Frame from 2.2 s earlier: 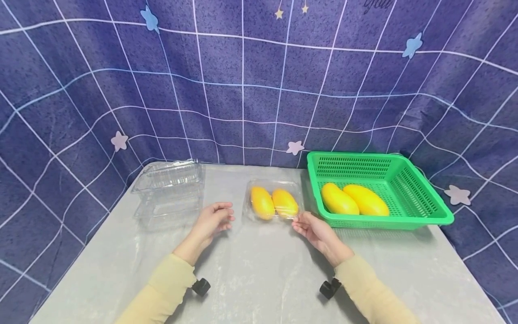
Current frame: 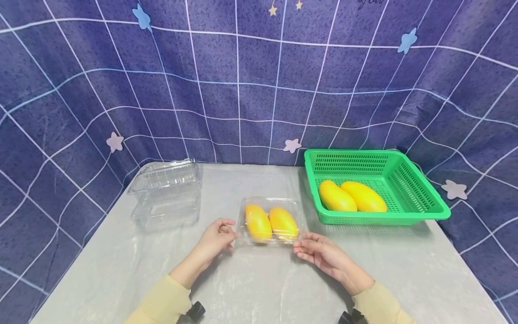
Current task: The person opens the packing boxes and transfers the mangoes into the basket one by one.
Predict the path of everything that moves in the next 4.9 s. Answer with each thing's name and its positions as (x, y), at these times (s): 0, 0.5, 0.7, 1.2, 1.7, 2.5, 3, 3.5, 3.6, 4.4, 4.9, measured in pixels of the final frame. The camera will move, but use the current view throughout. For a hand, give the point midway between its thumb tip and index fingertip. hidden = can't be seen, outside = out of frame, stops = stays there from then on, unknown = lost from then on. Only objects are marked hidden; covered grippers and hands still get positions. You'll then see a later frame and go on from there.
left hand: (232, 230) (246, 232) (257, 235) (274, 240) (285, 243) (283, 244) (286, 243) (289, 241) (289, 241) (289, 240) (289, 213)

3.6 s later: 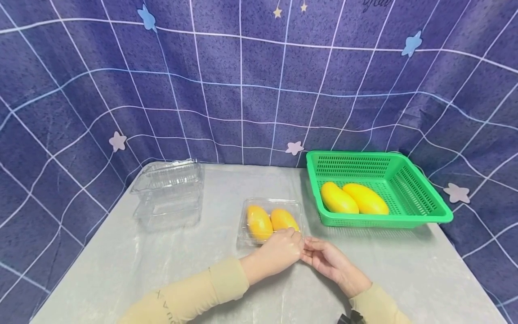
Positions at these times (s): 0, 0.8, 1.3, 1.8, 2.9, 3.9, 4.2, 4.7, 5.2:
clear plastic clamshell box: (271, 222) (271, 222) (270, 222) (274, 221) (273, 213) (272, 208) stops
left hand: (291, 243) (292, 242) (291, 214) (282, 206) (245, 179) (239, 178) stops
right hand: (298, 242) (296, 243) (297, 243) (303, 236) (278, 221) (268, 225) stops

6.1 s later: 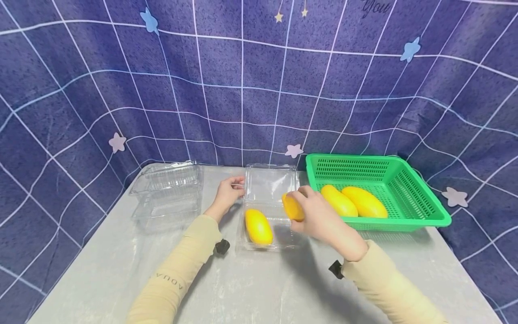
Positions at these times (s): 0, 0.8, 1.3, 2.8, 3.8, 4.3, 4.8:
yellow mango: (294, 207) (332, 190) (353, 185) (390, 188) (392, 203) stops
left hand: (240, 185) (238, 189) (237, 197) (238, 215) stops
right hand: (285, 209) (324, 189) (345, 185) (382, 190) (381, 201) (378, 205) (380, 200)

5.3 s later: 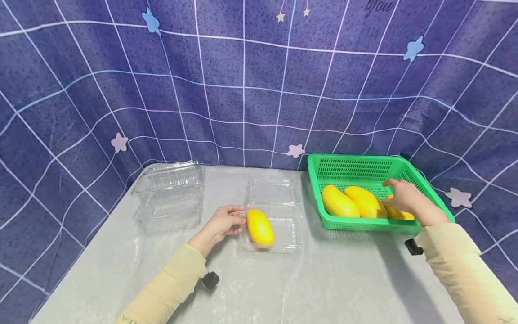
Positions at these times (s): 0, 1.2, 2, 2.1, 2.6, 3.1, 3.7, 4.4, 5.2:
right hand: (377, 193) (339, 179) (302, 189) (298, 191) (279, 202) (264, 215) (250, 226) stops

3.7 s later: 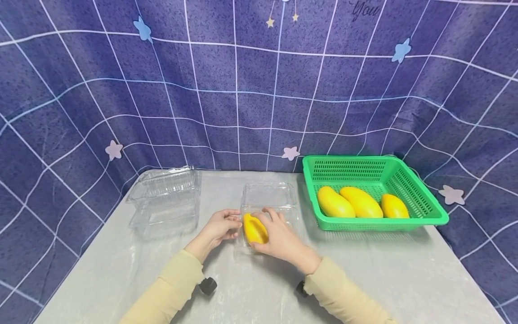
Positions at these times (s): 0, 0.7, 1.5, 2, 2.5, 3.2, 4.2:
yellow mango: (256, 229) (254, 229) (254, 229) (257, 227) (265, 218) (275, 207) (311, 188)
right hand: (246, 229) (242, 229) (243, 230) (246, 229) (253, 222) (265, 211) (301, 191)

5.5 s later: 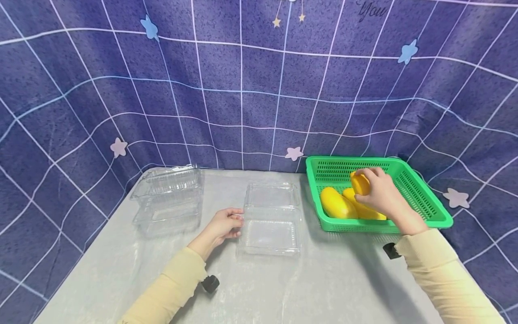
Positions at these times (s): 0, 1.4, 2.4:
yellow mango: (361, 184) (381, 192) (377, 196)
right hand: (351, 185) (371, 192) (366, 193)

